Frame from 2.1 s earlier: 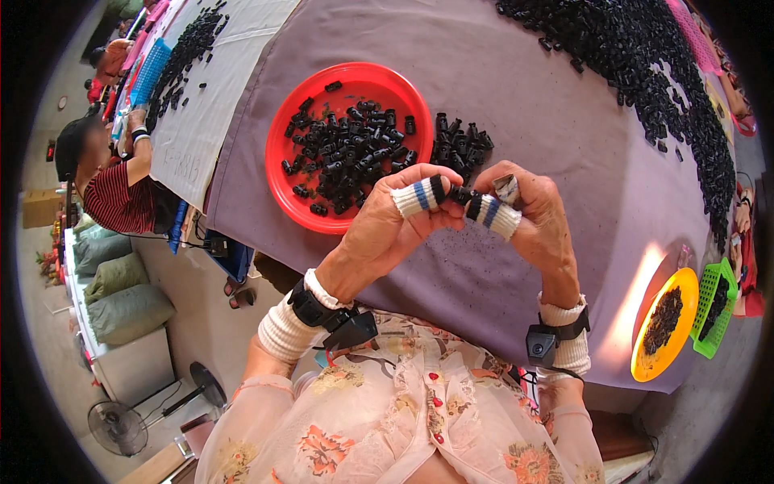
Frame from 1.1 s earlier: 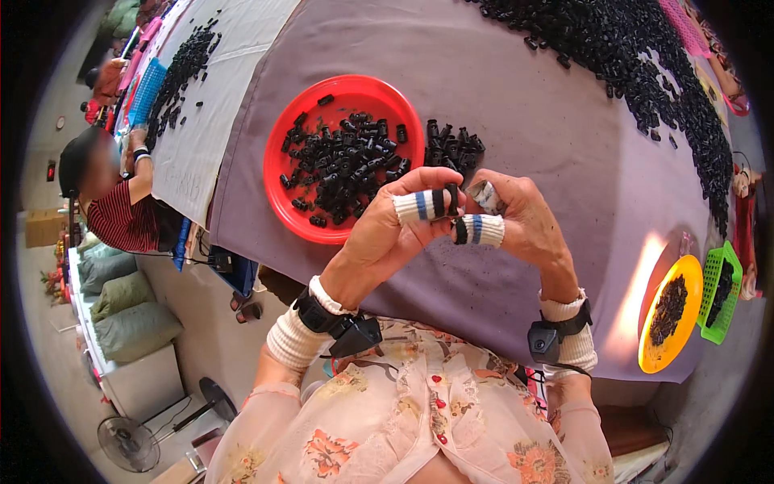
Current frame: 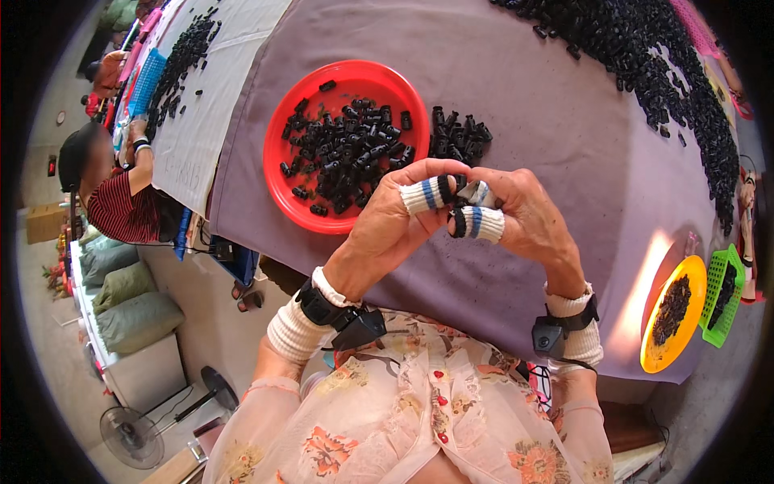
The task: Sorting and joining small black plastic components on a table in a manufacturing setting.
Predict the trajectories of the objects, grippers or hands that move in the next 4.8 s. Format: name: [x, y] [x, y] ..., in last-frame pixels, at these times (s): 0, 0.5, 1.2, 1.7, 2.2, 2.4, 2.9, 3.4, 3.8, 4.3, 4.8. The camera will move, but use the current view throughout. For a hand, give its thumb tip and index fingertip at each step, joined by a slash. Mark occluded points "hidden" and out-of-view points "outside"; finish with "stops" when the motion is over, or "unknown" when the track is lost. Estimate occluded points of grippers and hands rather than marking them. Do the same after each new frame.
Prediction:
red plastic plate of black parts: [346, 146] [346, 146] [346, 146] [346, 146] [346, 146] [346, 146] [346, 146] [346, 146] [336, 138] [323, 128] [323, 128]
small tape-wrapped blade: [478, 192] [480, 185] [474, 196] [479, 185] [475, 191] [476, 195] [510, 172] [502, 115] [469, 140] [493, 131] [495, 163]
small black plastic component: [460, 189] [461, 195] [459, 194] [459, 194] [458, 193] [457, 193] [413, 193] hidden hidden hidden hidden
small heap of black plastic components: [460, 138] [460, 138] [460, 138] [460, 138] [460, 138] [460, 138] [460, 138] [460, 138] [436, 162] [452, 179] [453, 214]
left hand: [439, 176]/[461, 166] [441, 178]/[462, 168] [442, 178]/[458, 170] [436, 178]/[456, 166] [437, 183]/[456, 168] [436, 182]/[456, 169] [398, 190]/[412, 175] [346, 188]/[353, 165] [367, 192]/[382, 174] [455, 146]/[458, 111] [433, 202]/[447, 171]
right hand: [450, 222]/[468, 203] [450, 223]/[472, 202] [450, 225]/[465, 204] [451, 222]/[474, 200] [447, 225]/[468, 206] [448, 228]/[473, 208] [482, 193]/[492, 187] [494, 124]/[494, 115] [473, 144]/[467, 129] [494, 141]/[483, 122] [494, 172]/[485, 157]

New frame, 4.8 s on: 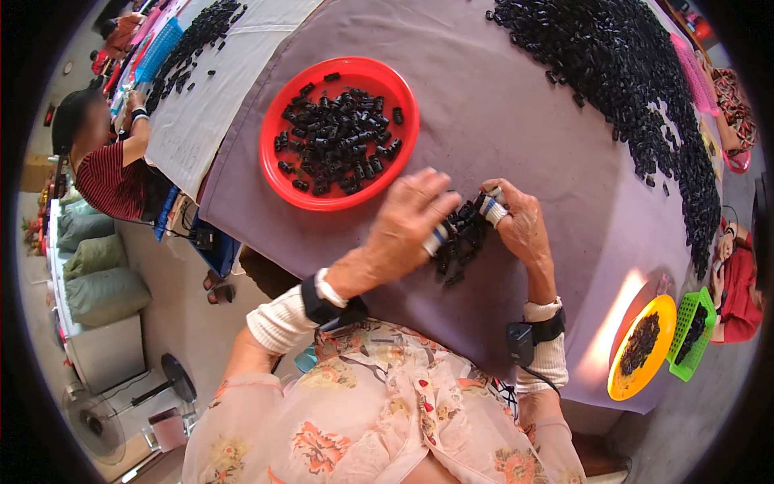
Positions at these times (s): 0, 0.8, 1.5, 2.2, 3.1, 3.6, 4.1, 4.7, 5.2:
red plastic plate of black parts: [340, 133] [326, 122] [325, 123] [363, 165] stops
small tape-wrapped blade: [493, 194] [507, 194] [516, 196] [517, 194] [525, 230] [533, 253] [529, 257] [528, 246] [539, 235]
small black plastic component: hidden hidden hidden hidden [485, 212] [494, 218] stops
small heap of black plastic components: [461, 235] [454, 255] stops
left hand: [432, 222]/[451, 195] [395, 172]/[412, 149] [364, 176]/[384, 154] [387, 221]/[408, 214] [472, 216]/[482, 181] [481, 217]/[493, 187] [491, 220]/[497, 196] [480, 208]/[487, 199] [474, 208]/[482, 205]
right hand: [491, 202]/[486, 187] [507, 209]/[496, 195] [507, 204]/[499, 197] [509, 206]/[501, 197] [491, 232]/[500, 215] [503, 245]/[514, 224] [502, 245]/[509, 224] [497, 241]/[506, 222] [499, 237]/[508, 218]

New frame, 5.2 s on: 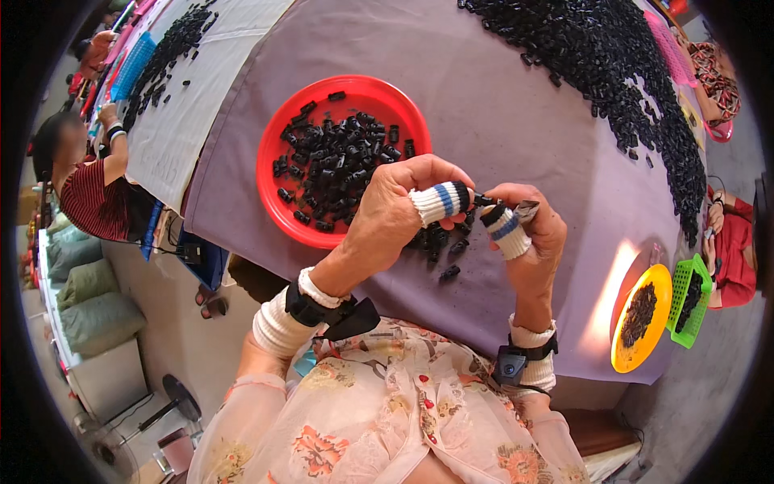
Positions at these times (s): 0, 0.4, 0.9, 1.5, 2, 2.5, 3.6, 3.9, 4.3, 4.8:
small tape-wrapped blade: [526, 211] [518, 206] [506, 167] [487, 186] [485, 188] [483, 186] [482, 198] [488, 194] [492, 191] [511, 194]
small black plastic component: [481, 200] [475, 200] [469, 186] [460, 173] [460, 186] [459, 184] [466, 193] [455, 184] [461, 187] [477, 191]
left hand: [458, 189]/[466, 186] [457, 188]/[460, 191] [455, 190]/[464, 183] [436, 167]/[461, 161] [439, 170]/[460, 165] [438, 169]/[460, 165] [444, 178]/[464, 174] [433, 170]/[456, 167] [442, 176]/[453, 168] [452, 178]/[467, 173]
right hand: [486, 216]/[493, 197] [488, 212]/[489, 195] [481, 180]/[482, 184] [454, 210]/[483, 201] [453, 211]/[474, 204] [451, 208]/[472, 202] [458, 221]/[471, 215] [462, 215]/[481, 212] [455, 209]/[464, 170] [466, 217]/[476, 176]

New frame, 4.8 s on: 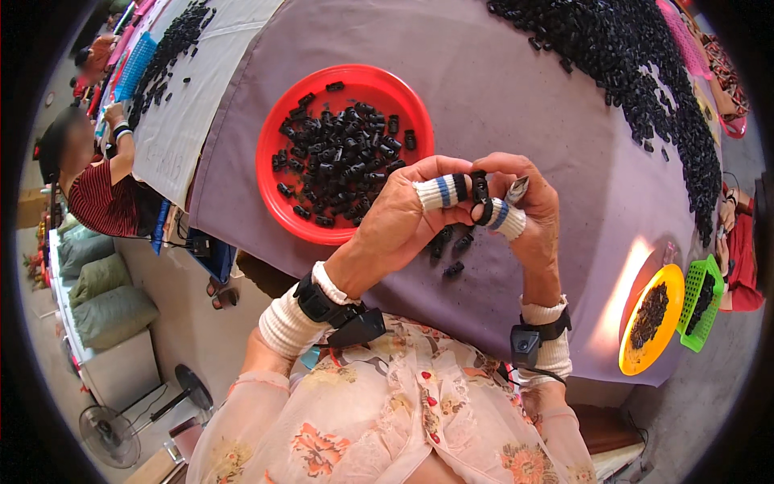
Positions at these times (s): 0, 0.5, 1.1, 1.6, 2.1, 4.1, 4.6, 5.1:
small tape-wrapped blade: [516, 190] [521, 195] [529, 188] [499, 191] [498, 193] [500, 197] [502, 194] [530, 186]
left hand: [452, 173]/[469, 166] [455, 172]/[469, 171] [457, 182]/[482, 171] [456, 178]/[478, 170] [459, 178]/[483, 172] [460, 180]/[485, 176] [453, 173]/[472, 167] [405, 190]/[426, 176]
right hand: [468, 215]/[479, 170] [469, 218]/[485, 174] [490, 199]/[510, 184] [464, 222]/[489, 204] [466, 221]/[489, 207] [471, 223]/[489, 211] [471, 222]/[487, 209] [503, 201]/[518, 201]

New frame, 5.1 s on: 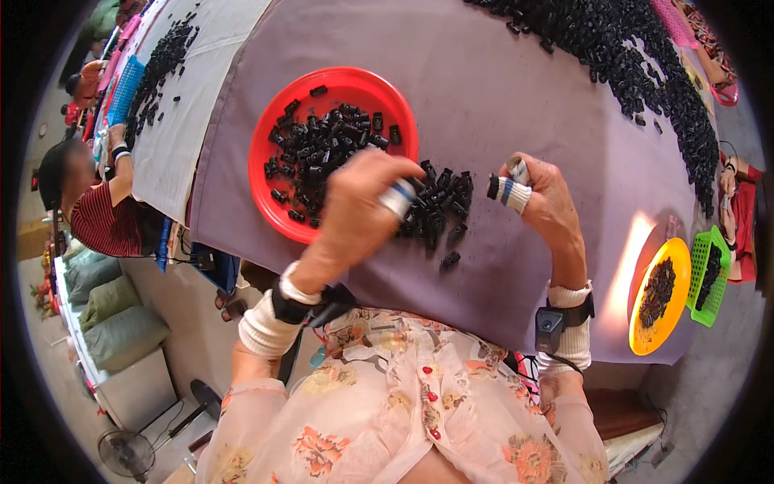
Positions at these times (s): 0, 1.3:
small tape-wrapped blade: [518, 169] [481, 151]
left hand: [391, 185]/[410, 170] [420, 140]/[449, 126]
right hand: [491, 187]/[508, 186] [442, 187]/[477, 173]

